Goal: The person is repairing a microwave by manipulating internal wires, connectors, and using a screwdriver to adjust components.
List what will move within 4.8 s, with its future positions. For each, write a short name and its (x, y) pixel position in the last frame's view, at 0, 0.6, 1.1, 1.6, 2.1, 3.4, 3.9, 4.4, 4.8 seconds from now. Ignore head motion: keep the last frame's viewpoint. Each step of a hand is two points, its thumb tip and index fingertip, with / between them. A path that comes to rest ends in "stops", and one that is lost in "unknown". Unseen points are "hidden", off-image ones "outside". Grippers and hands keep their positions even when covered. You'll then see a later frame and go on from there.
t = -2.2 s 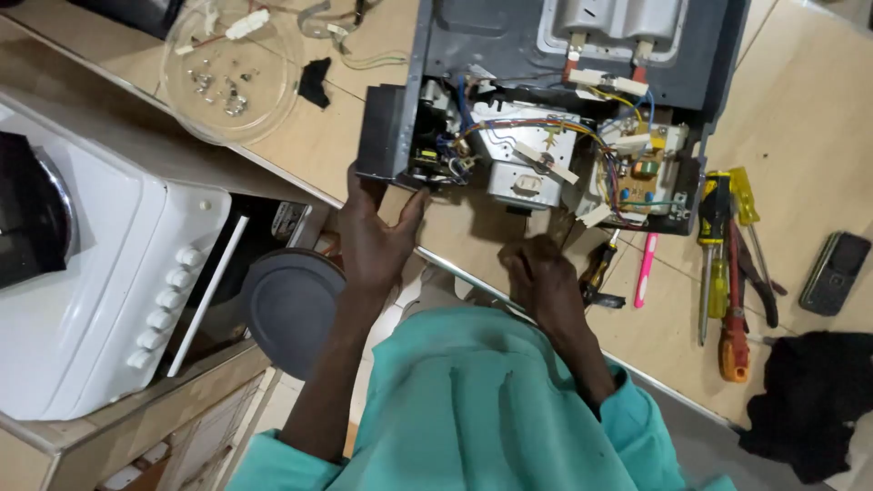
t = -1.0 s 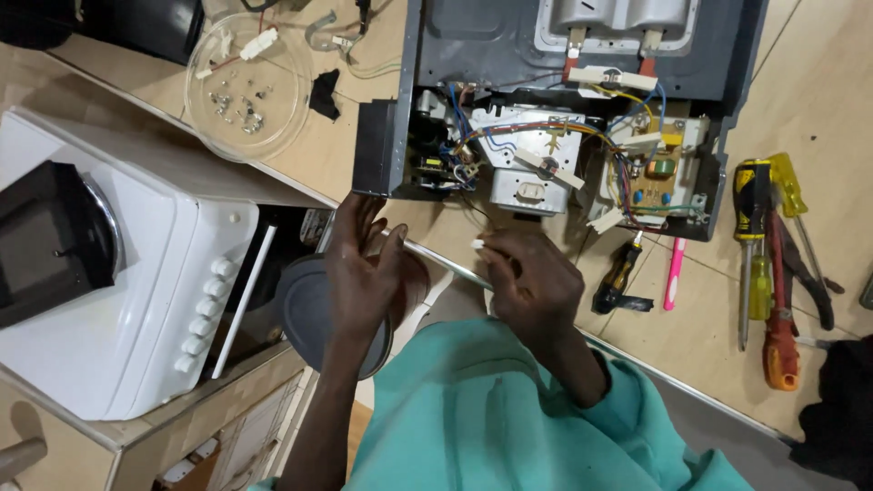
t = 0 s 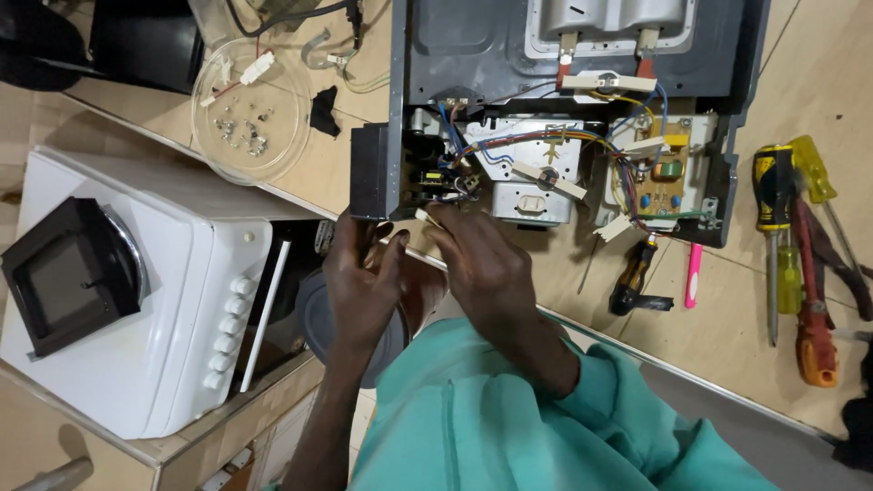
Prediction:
open grey microwave chassis: (552, 102) (567, 100) (580, 100) (579, 93) (574, 89) (549, 69) (544, 104) stops
thin yellow wire with small white plug: (421, 215) (421, 192) hidden hidden hidden (453, 219) stops
left hand: (398, 236)/(370, 193) (379, 236)/(372, 199) (371, 229)/(376, 206) (374, 220)/(380, 206) (375, 221)/(384, 205) (398, 239)/(383, 212) (485, 274)/(454, 226) (470, 265)/(468, 242) (424, 321)/(416, 272)
right hand: (422, 231)/(421, 212) (440, 213)/(431, 187) (429, 196)/(423, 194) (429, 204)/(419, 194) (439, 210)/(417, 192) (507, 333)/(486, 318) (537, 368)/(513, 331) (540, 391)/(534, 362) (512, 400)/(517, 371)

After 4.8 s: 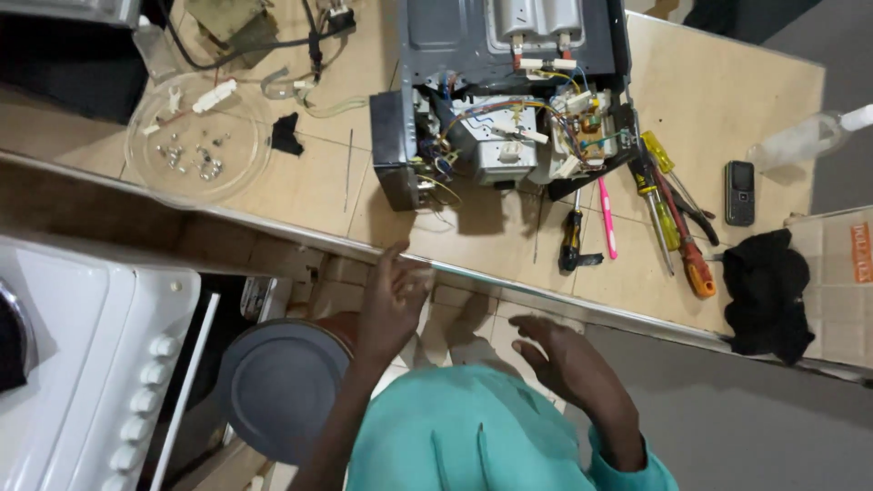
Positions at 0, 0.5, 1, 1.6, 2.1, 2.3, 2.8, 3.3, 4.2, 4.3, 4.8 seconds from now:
open grey microwave chassis: (511, 82) (511, 82) (510, 65) (502, 57) (500, 62) (503, 59) (509, 50) (479, 0) (499, 44) (491, 45) (521, 61)
left hand: (426, 279)/(409, 242) (400, 301)/(394, 269) (433, 268)/(430, 241) (449, 248)/(445, 220) (464, 248)/(472, 229) (454, 247)/(459, 236) (408, 228)/(411, 239) (317, 198)/(331, 186) (303, 174)/(315, 153) (311, 170)/(321, 157) (300, 170)/(313, 157)
right hand: (514, 344)/(509, 323) (518, 356)/(515, 336) (508, 201)/(502, 200) (526, 190)/(520, 179) (508, 183)/(497, 170) (518, 171)/(491, 157) (528, 184)/(510, 170) (479, 131)/(464, 121) (508, 179)/(499, 165) (523, 175)/(517, 161) (493, 241)/(517, 229)

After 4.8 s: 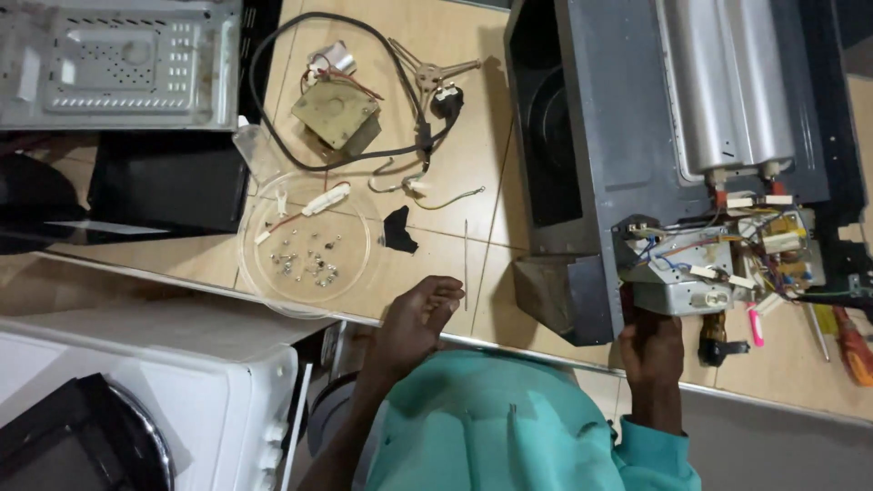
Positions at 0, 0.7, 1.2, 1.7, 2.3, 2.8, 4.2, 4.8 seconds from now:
open grey microwave chassis: (689, 164) (651, 172) (635, 153) (610, 151) (658, 160) stops
white two-pin connector with red leads: (780, 243) (780, 243) (780, 243) (780, 243) (780, 243) (758, 234) (698, 379) (708, 371)
left hand: (453, 302)/(461, 283) (464, 303)/(470, 287) (481, 302)/(485, 286) (469, 283)/(467, 271) (830, 265)/(834, 225) (825, 252)/(821, 240) (776, 403)/(768, 376) (795, 397)/(788, 357)
right hand: (624, 328)/(648, 312) (639, 299)/(644, 278) (680, 316)/(643, 283) (693, 305)/(652, 275) (728, 333)/(688, 318) (727, 337)/(706, 312) (752, 406)/(728, 402) (754, 386)/(737, 372)

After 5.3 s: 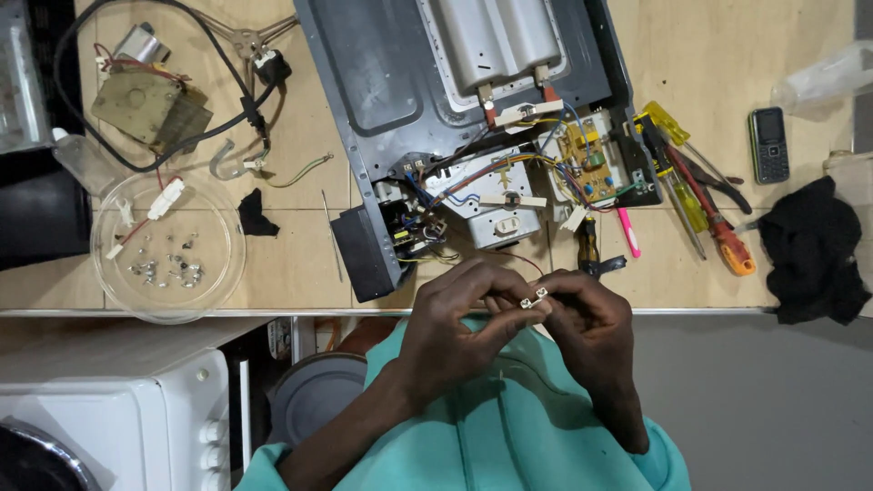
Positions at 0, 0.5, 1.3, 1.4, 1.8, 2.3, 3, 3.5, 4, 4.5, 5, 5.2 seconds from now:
white two-pin connector with red leads: (533, 297) (525, 278) (566, 269) (572, 267) (583, 253) (596, 238) (590, 246) (580, 253) (569, 260) (549, 277) (526, 297) (518, 302)
white fuse holder with red wire: (165, 198) (165, 198) (165, 198) (165, 198) (165, 198) (165, 198) (192, 188) (150, 190) (170, 171) (198, 176) stops
left hand: (545, 309)/(534, 290) (516, 295)/(504, 288) (333, 402)/(381, 368) (298, 370)/(328, 349) (251, 274)/(259, 262) (212, 260)/(215, 250) (118, 257)/(95, 253) (46, 236)/(27, 239) (144, 228)/(133, 226) (225, 241)/(208, 223) (269, 250)/(265, 232) (316, 279)/(288, 221)
right hand: (541, 301)/(536, 288) (533, 296)/(548, 273) (565, 269)/(557, 280) (567, 271)/(562, 286) unknown

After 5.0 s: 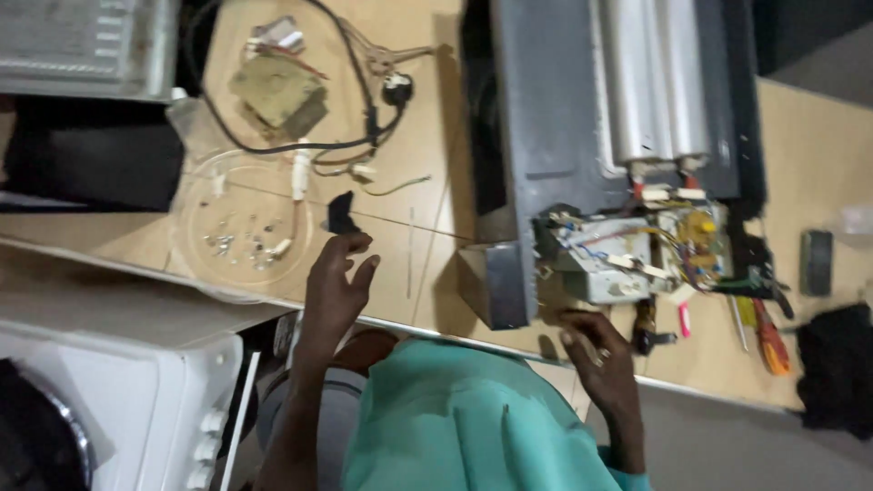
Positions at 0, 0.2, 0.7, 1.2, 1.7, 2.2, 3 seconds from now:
open grey microwave chassis: (614, 157) (614, 157) (610, 158) (613, 164) (558, 172) (528, 162) (591, 165)
white two-pin connector with red leads: (600, 355) (594, 358) (605, 358) (611, 362) (645, 357) (734, 349) (790, 307)
left hand: (375, 257)/(370, 238) (424, 296)/(406, 235) (486, 306)/(473, 238) (482, 282)/(480, 240) (483, 297)/(483, 285) (471, 299)/(462, 290) (440, 296)/(380, 247)
right hand: (564, 334)/(563, 322) (558, 331)/(559, 318) (568, 342)/(560, 325) (579, 349)/(567, 333) (642, 354)/(635, 331) (709, 352)/(737, 311) (774, 285)/(785, 276)

